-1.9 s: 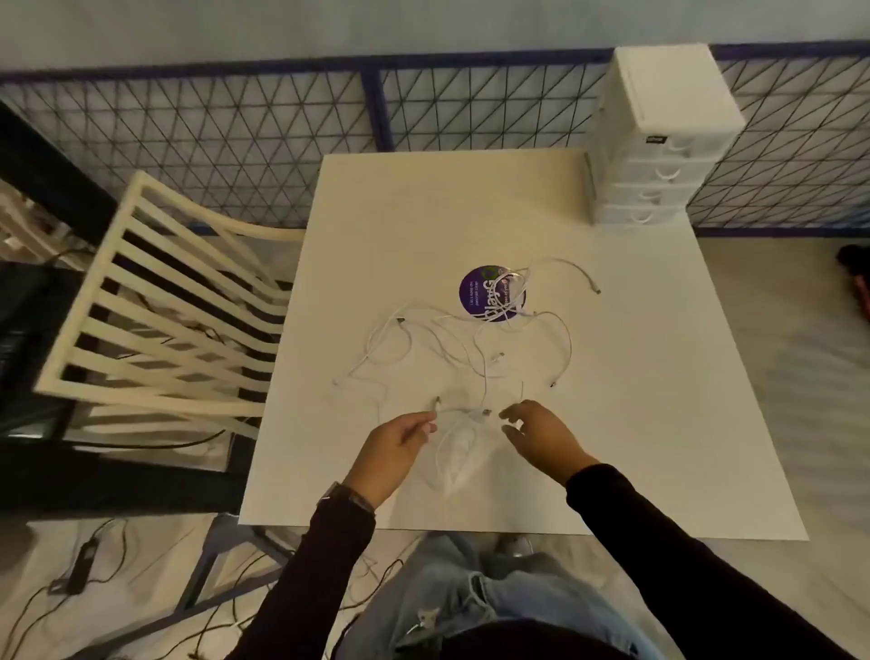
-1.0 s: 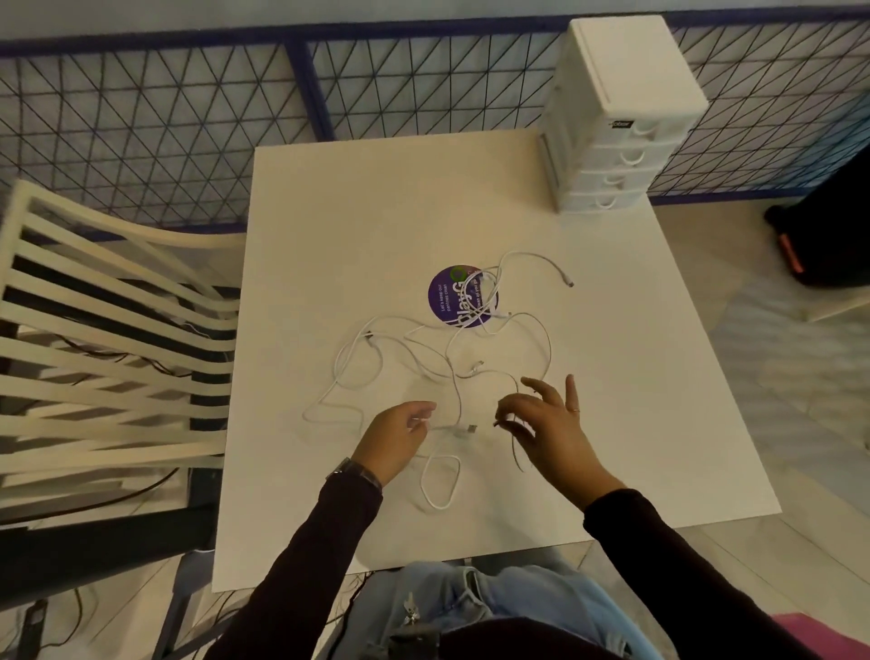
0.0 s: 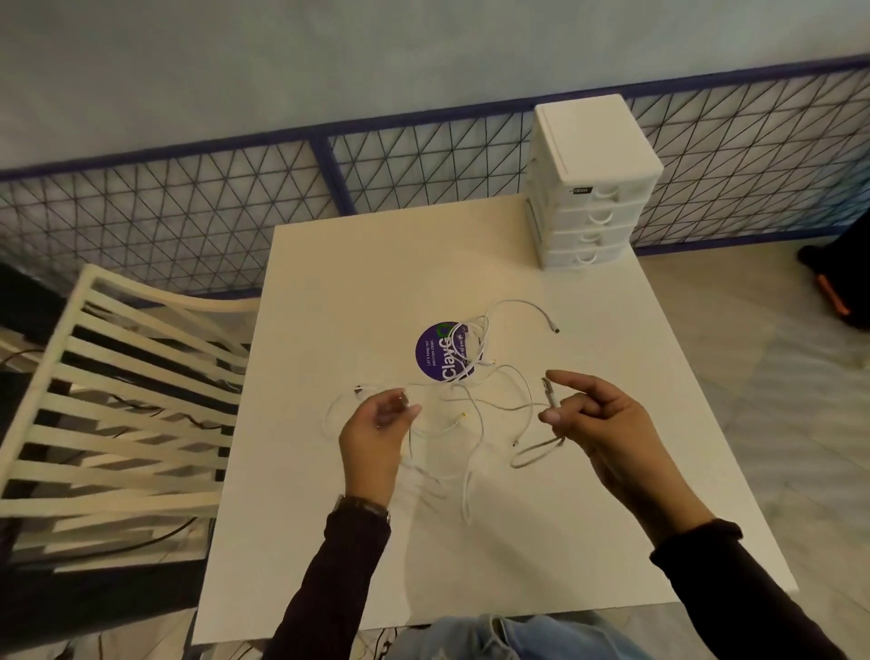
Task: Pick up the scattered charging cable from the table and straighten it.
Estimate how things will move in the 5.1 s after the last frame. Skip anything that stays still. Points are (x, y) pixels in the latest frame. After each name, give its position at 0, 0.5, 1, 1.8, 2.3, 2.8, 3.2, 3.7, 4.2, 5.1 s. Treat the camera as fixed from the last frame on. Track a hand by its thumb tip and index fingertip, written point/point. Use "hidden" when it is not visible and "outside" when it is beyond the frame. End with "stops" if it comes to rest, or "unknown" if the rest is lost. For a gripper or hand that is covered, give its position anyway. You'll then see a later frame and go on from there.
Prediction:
bunch of white charging cables: (462, 411) (454, 439) (452, 446) (456, 434) (434, 399) (442, 427) (444, 444) (448, 455) (459, 466) (505, 454)
left hand: (416, 407)/(408, 396) (412, 401)/(402, 392) (460, 403)/(449, 394) (452, 433)/(460, 440) (233, 357)/(252, 358) (416, 399)/(406, 368) (446, 401)/(437, 367) (441, 406)/(426, 371) (423, 408)/(420, 376) (398, 446)/(399, 448)
right hand: (541, 416)/(546, 385) (497, 397)/(486, 374) (460, 401)/(434, 416) (491, 374)/(468, 381) (564, 360)/(550, 358) (490, 395)/(481, 398) (463, 399)/(447, 409) (444, 411)/(421, 418) (466, 412)/(441, 427) (534, 434)/(517, 444)

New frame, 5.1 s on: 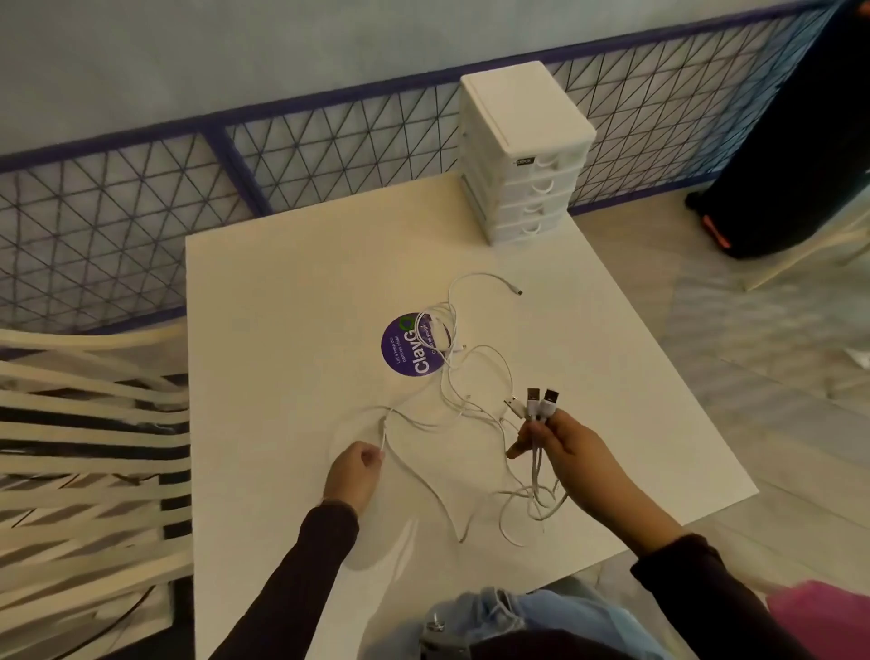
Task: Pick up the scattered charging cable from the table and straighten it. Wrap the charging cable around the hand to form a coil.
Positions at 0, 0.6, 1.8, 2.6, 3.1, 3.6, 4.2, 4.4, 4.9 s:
bunch of white charging cables: (496, 435) (466, 442) (464, 455) (428, 432) (431, 368) (419, 376) (414, 380) (397, 354) (384, 297)
left hand: (380, 449)/(381, 451) (452, 433)/(452, 414) (468, 384)/(471, 355) (379, 356)/(377, 336) (247, 330)/(240, 307) (204, 316)/(187, 289) (184, 314)/(180, 294) (96, 319)/(89, 302) (134, 262)/(120, 238)
right hand: (530, 412)/(517, 425) (465, 388)/(441, 393) (445, 405)/(424, 447) (433, 432)/(422, 441) (513, 336)/(511, 348) (493, 382)/(480, 423) (502, 426)/(499, 409) (525, 368)/(523, 384) (537, 296)/(501, 296)

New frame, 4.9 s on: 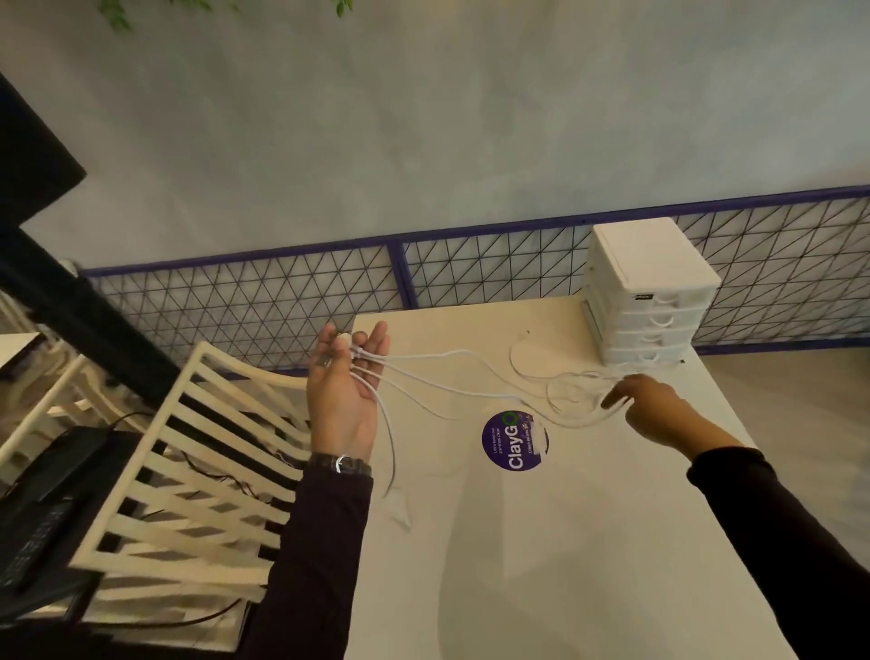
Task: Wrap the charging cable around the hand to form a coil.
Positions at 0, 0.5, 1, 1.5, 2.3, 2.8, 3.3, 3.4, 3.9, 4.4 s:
bunch of white charging cables: (496, 388) (508, 448) (535, 466) (525, 483) (526, 488) (528, 492) (510, 482) (509, 474) (526, 449) (550, 444)
left hand: (346, 335)/(343, 320) (481, 369)/(484, 354) (493, 375)/(502, 357) (506, 416)/(554, 410) (492, 406)/(534, 388) (504, 406)/(552, 410) (435, 356)/(493, 352) (429, 352)/(486, 346) (394, 330)/(446, 322) (367, 321)/(415, 312)
right hand: (643, 414)/(605, 408) (484, 395)/(471, 421) (479, 407)/(501, 446) (473, 446)/(486, 505) (497, 466)/(492, 499) (485, 456)/(495, 505) (485, 470)/(502, 529) (489, 466)/(506, 524) (525, 456)/(549, 503) (582, 465)/(620, 506)

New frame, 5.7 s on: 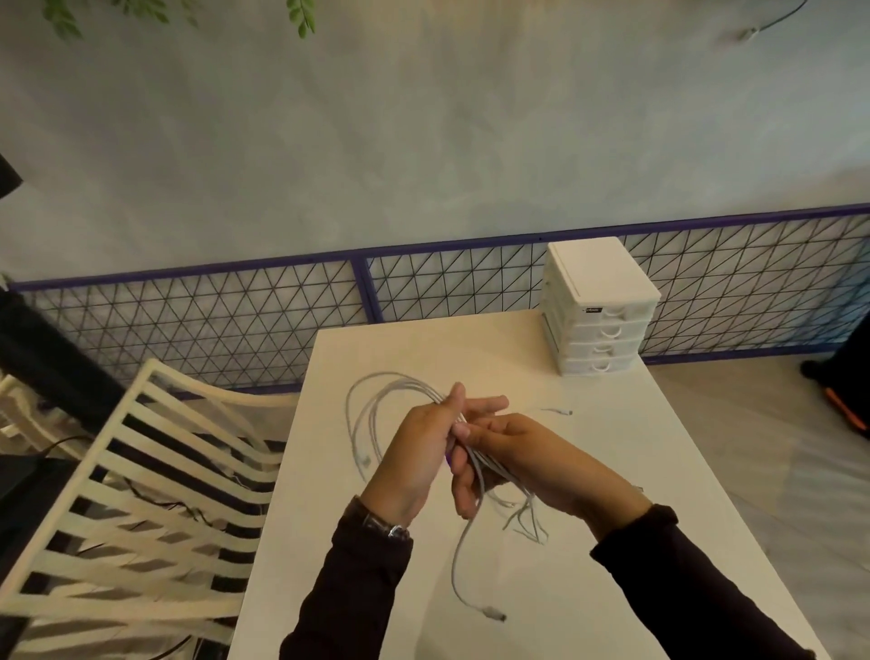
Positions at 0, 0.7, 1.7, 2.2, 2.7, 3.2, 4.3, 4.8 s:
bunch of white charging cables: (469, 449) (456, 424) (437, 397) (421, 402) (414, 372) (412, 366) (420, 374) (437, 413)
left hand: (462, 383)/(508, 403) (368, 333)/(388, 362) (368, 306)/(402, 337) (281, 289)/(307, 306) (269, 282)/(295, 296) (266, 284)/(288, 292) (370, 285)/(394, 305) (338, 286)/(357, 300)
right hand: (453, 421)/(451, 469) (468, 413)/(442, 449) (451, 406)/(455, 402) (479, 465)/(497, 474) (514, 450)/(501, 422) (525, 431)/(522, 412) (419, 377)/(435, 423) (449, 434)/(465, 480)

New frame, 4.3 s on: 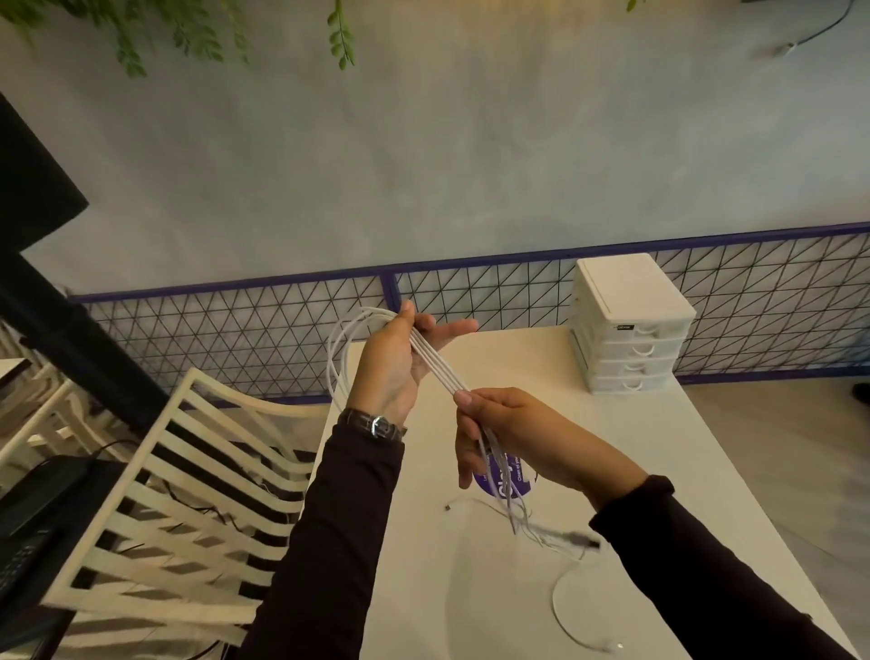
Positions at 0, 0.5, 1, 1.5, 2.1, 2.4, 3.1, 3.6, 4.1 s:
bunch of white charging cables: (455, 388) (471, 427) (514, 425) (512, 465) (509, 453) (500, 449) (497, 440) (463, 425) (441, 411)
left hand: (407, 301)/(431, 321) (376, 303)/(394, 316) (381, 338)/(437, 359) (483, 389)/(541, 410) (460, 383)/(510, 385) (459, 382)/(510, 389) (449, 377)/(499, 376) (368, 334)/(410, 342) (332, 331)/(369, 331)
right hand: (454, 391)/(470, 436) (483, 448)/(499, 494) (510, 417)/(527, 454) (482, 412)/(501, 457) (519, 437)/(494, 442) (505, 450)/(493, 435) (494, 445)/(498, 443) (524, 473)/(539, 495) (556, 499)/(564, 505)

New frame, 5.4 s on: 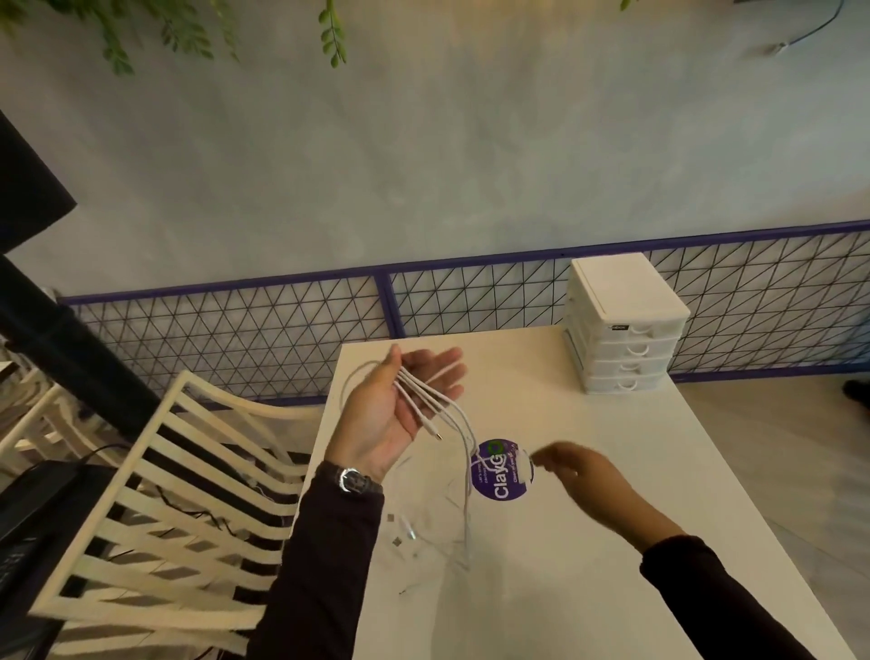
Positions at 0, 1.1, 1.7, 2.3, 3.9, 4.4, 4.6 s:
bunch of white charging cables: (449, 422) (525, 468) (505, 469) (541, 487) (536, 518) (542, 556) (532, 512)
left hand: (398, 345)/(435, 359) (539, 497)/(519, 540) (473, 537)/(460, 548) (471, 414)/(480, 386) (493, 389)/(515, 386) (528, 566)/(542, 581) (550, 512)/(580, 568)
right hand: (550, 465)/(532, 466) (517, 369)/(514, 402) (545, 324)/(544, 355) (518, 383)/(532, 419) (488, 461)/(519, 492) (519, 523)/(559, 526) (520, 483)/(503, 470)

